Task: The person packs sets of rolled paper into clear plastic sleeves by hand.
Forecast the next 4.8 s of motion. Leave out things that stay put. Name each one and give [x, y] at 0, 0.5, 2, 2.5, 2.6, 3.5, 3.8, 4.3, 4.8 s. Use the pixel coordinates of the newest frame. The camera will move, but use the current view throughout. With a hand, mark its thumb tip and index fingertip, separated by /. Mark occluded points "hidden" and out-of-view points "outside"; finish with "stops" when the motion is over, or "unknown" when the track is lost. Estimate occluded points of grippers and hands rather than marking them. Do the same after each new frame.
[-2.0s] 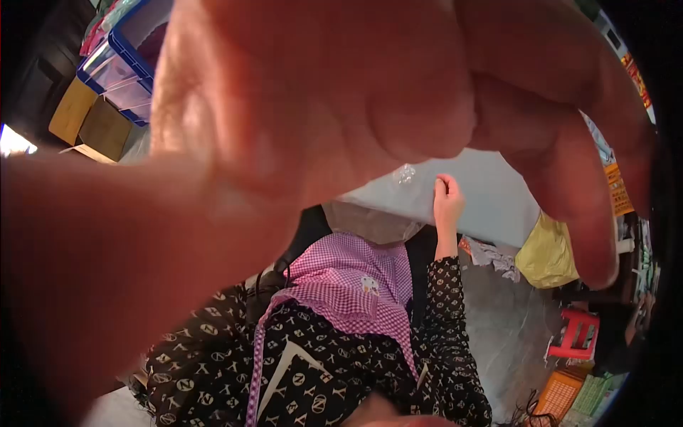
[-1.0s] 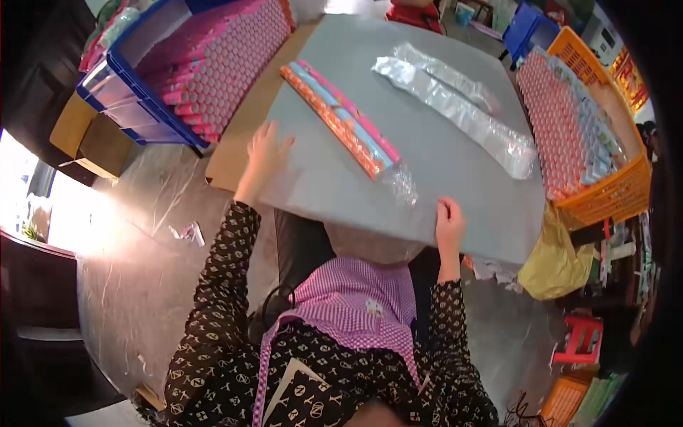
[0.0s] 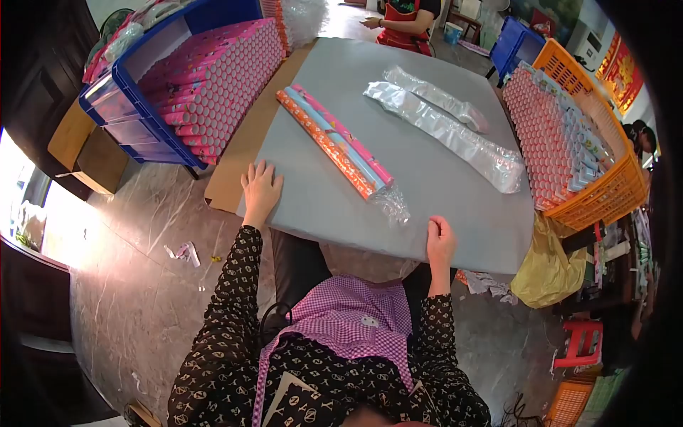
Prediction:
set of three paper rolls in a clear plastic sleeve: [335, 140] [335, 140] [339, 142] [339, 141] [339, 143] [337, 134] [334, 130] [339, 114] [343, 96]
right hand: [433, 222]/[433, 219] [436, 220]/[436, 217] [382, 210]/[386, 194] [381, 213]/[383, 198] [381, 213]/[383, 199] [393, 185]/[392, 185] [397, 173]/[396, 173] [398, 155]/[396, 158] [392, 143]/[391, 145]

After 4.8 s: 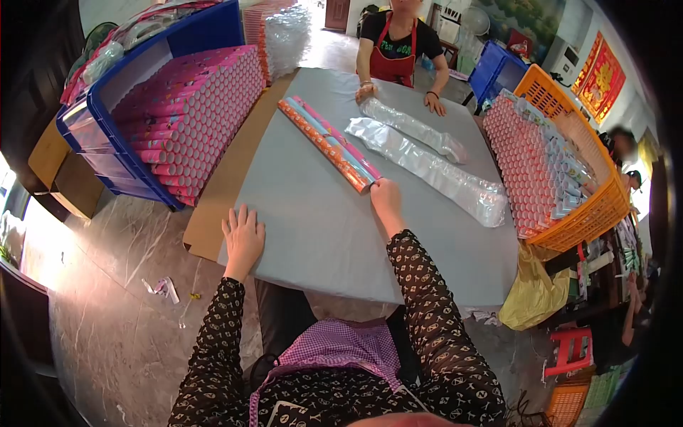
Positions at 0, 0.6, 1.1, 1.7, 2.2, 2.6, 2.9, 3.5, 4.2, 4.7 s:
set of three paper rolls in a clear plastic sleeve: [329, 141] [326, 127] [367, 83] stops
right hand: [376, 185]/[375, 187] [362, 171]/[364, 170] [382, 215]/[384, 203] [382, 251]/[382, 244] [385, 249]/[384, 245] [385, 248]/[384, 245] [385, 248]/[384, 245] [386, 249]/[384, 245] [395, 247]/[392, 243] [409, 243]/[407, 238]

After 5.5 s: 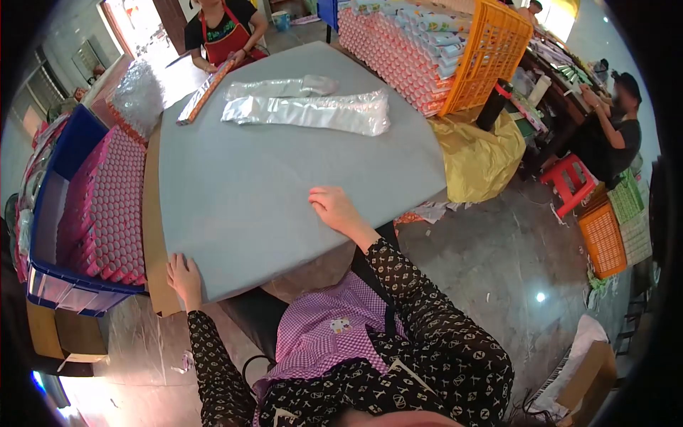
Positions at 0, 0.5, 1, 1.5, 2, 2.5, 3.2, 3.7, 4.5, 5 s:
right hand: [315, 203]/[312, 201] [314, 203]/[311, 199] [549, 31]/outside unknown

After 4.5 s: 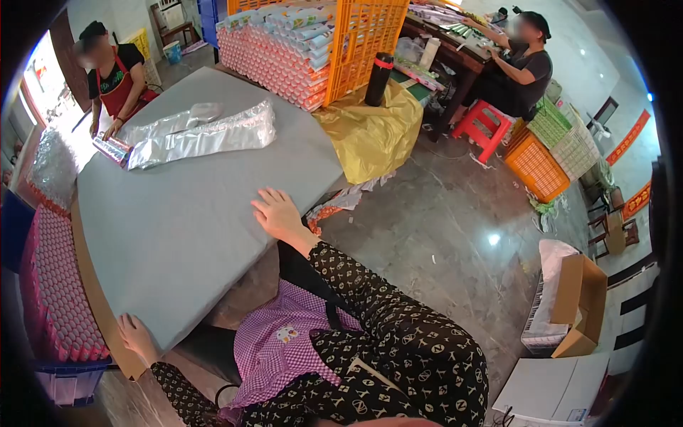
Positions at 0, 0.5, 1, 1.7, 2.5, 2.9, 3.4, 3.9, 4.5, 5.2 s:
left hand: [132, 318]/[124, 316] [133, 320]/[125, 317] [134, 319]/[126, 316] [137, 316]/[130, 312] [269, 136]/[262, 120] [208, 207]/[198, 193] [172, 235]/[164, 229] stops
right hand: [257, 213]/[255, 202] [262, 203]/[258, 193] [274, 187]/[271, 179] [279, 183]/[276, 177] [272, 189]/[270, 180] [275, 188]/[273, 181] [275, 188]/[272, 181] [276, 188]/[274, 181] [276, 187]/[273, 180] [276, 183]/[278, 183]

